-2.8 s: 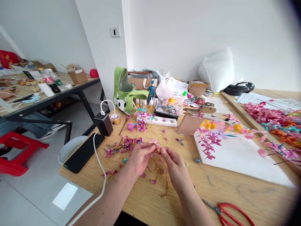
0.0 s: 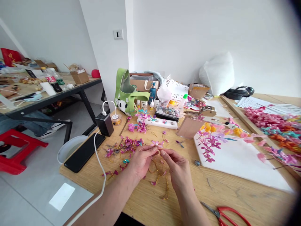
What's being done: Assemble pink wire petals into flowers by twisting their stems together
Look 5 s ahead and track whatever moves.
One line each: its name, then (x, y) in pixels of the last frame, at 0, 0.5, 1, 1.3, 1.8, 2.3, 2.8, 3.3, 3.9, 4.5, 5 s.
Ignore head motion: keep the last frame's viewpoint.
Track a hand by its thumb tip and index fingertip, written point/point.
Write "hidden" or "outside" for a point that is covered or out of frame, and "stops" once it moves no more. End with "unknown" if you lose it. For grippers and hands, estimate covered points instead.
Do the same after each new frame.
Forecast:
pink wire-petal flower: (157, 145) (155, 144) (156, 146) (159, 147) (159, 147) (161, 149) (161, 150) (160, 149) (163, 152) (162, 151) (162, 150)
left hand: (159, 148)/(159, 147) (157, 146)/(160, 143) (159, 149)/(161, 147) (160, 151)/(161, 147) (162, 151)/(163, 147) (164, 153)/(166, 152) (164, 154)/(166, 154) (161, 151)/(165, 150) (163, 154)/(169, 156) (161, 152)/(167, 155) (161, 151)/(166, 156)
right hand: (161, 152)/(159, 150) (157, 154)/(157, 152) (159, 155)/(159, 155) (161, 155)/(161, 154) (162, 154)/(161, 154) (163, 157)/(163, 158) (161, 158)/(161, 156) (172, 151)/(165, 158) (168, 156)/(166, 159) (166, 154)/(163, 159) (165, 153)/(160, 159)

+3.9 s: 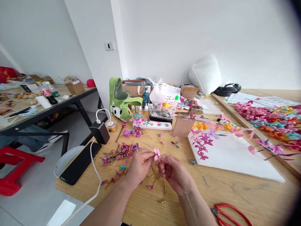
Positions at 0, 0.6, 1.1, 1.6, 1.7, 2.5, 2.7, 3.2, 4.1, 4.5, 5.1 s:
pink wire-petal flower: (157, 154) (156, 153) (155, 152) (155, 153) (154, 152) (154, 152) (153, 153) (154, 156) (157, 167) (158, 169) (153, 154)
left hand: (157, 156)/(163, 158) (155, 155)/(161, 157) (155, 154)/(159, 158) (155, 156)/(159, 153) (155, 155)/(158, 152) (153, 153)/(157, 156) (154, 154)/(157, 158) (155, 157)/(158, 162) (158, 168)/(160, 176) (158, 169)/(161, 176) (155, 157)/(155, 161)
right hand: (160, 157)/(159, 161) (158, 156)/(157, 161) (157, 155)/(154, 161) (163, 151)/(160, 161) (160, 154)/(158, 163) (159, 156)/(157, 164) (160, 154)/(157, 164) (161, 154)/(160, 166) (161, 156)/(161, 168) (162, 156)/(161, 166) (165, 149)/(159, 162)

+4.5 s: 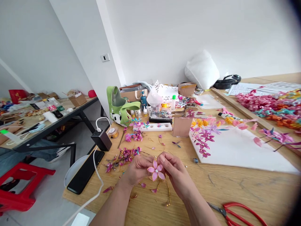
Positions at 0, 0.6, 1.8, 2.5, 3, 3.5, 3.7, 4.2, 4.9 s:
pink wire-petal flower: (156, 171) (151, 156) (150, 153) (148, 154) (148, 155) (149, 155) (149, 154) (149, 155) (155, 139)
left hand: (156, 171)/(160, 178) (153, 159)/(154, 164) (152, 157)/(151, 155) (150, 158)/(148, 156) (150, 159)/(149, 157) (150, 158)/(148, 155) (149, 158)/(148, 155) (150, 159)/(147, 155) (158, 144)/(157, 141)
right hand: (159, 157)/(159, 168) (162, 150)/(158, 164) (151, 160)/(149, 164) (148, 160)/(148, 170) (150, 163)/(148, 172) (151, 162)/(146, 165) (151, 162)/(145, 164) (152, 162)/(145, 164) (161, 153)/(157, 151)

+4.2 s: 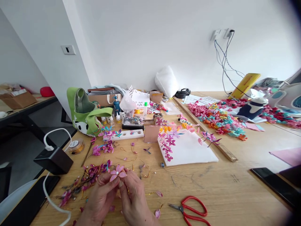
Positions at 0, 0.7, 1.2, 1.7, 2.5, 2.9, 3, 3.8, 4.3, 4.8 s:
pink wire-petal flower: (118, 173) (125, 154) (135, 163) (137, 164) (136, 163) (140, 170) (140, 171) (140, 174) (139, 175) (135, 182)
left hand: (119, 179)/(116, 174) (127, 160)/(126, 156) (137, 165)/(138, 165) (139, 167)/(140, 175) (138, 164)/(140, 171) (142, 171)/(144, 177) (143, 172)/(145, 178) (142, 174)/(144, 181) (141, 176)/(141, 183) (136, 183)/(131, 193)
right hand: (120, 182)/(112, 186) (130, 168)/(127, 167) (149, 155)/(146, 160) (146, 157)/(145, 169) (141, 165)/(143, 175) (144, 161)/(144, 170) (144, 163)/(144, 170) (141, 165)/(142, 173) (142, 168)/(143, 175) (148, 155)/(142, 161)

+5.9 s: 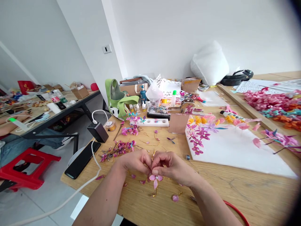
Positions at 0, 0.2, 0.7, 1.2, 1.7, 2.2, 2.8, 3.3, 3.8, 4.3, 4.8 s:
pink wire-petal flower: (156, 178) (156, 175) (157, 166) (155, 155) (155, 154) (156, 154) (153, 144) (155, 146) stops
left hand: (156, 179)/(153, 181) (157, 177)/(153, 179) (157, 168)/(158, 172) (155, 157)/(156, 163) (156, 156)/(156, 161) (158, 156)/(158, 161) (154, 148)/(156, 149) (156, 150)/(159, 152) (156, 150)/(159, 152) (156, 148)/(160, 150) (156, 149)/(158, 153)
right hand: (152, 172)/(155, 173) (152, 166)/(156, 168) (156, 155)/(157, 159) (159, 151)/(158, 162) (159, 151)/(158, 162) (160, 149)/(162, 161) (159, 148)/(156, 155) (158, 147)/(159, 157) (158, 148)/(157, 156) (163, 144)/(158, 155) (160, 147)/(159, 158)

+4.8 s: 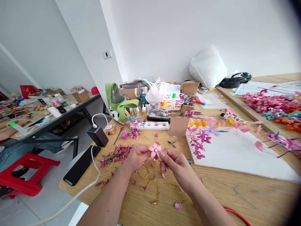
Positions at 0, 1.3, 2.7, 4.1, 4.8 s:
pink wire-petal flower: (155, 151) (158, 159) (161, 167) (155, 149) (157, 151)
left hand: (157, 154)/(158, 157) (160, 160)/(158, 169) (162, 167)/(163, 174) (157, 152)/(160, 158) (158, 154)/(162, 160)

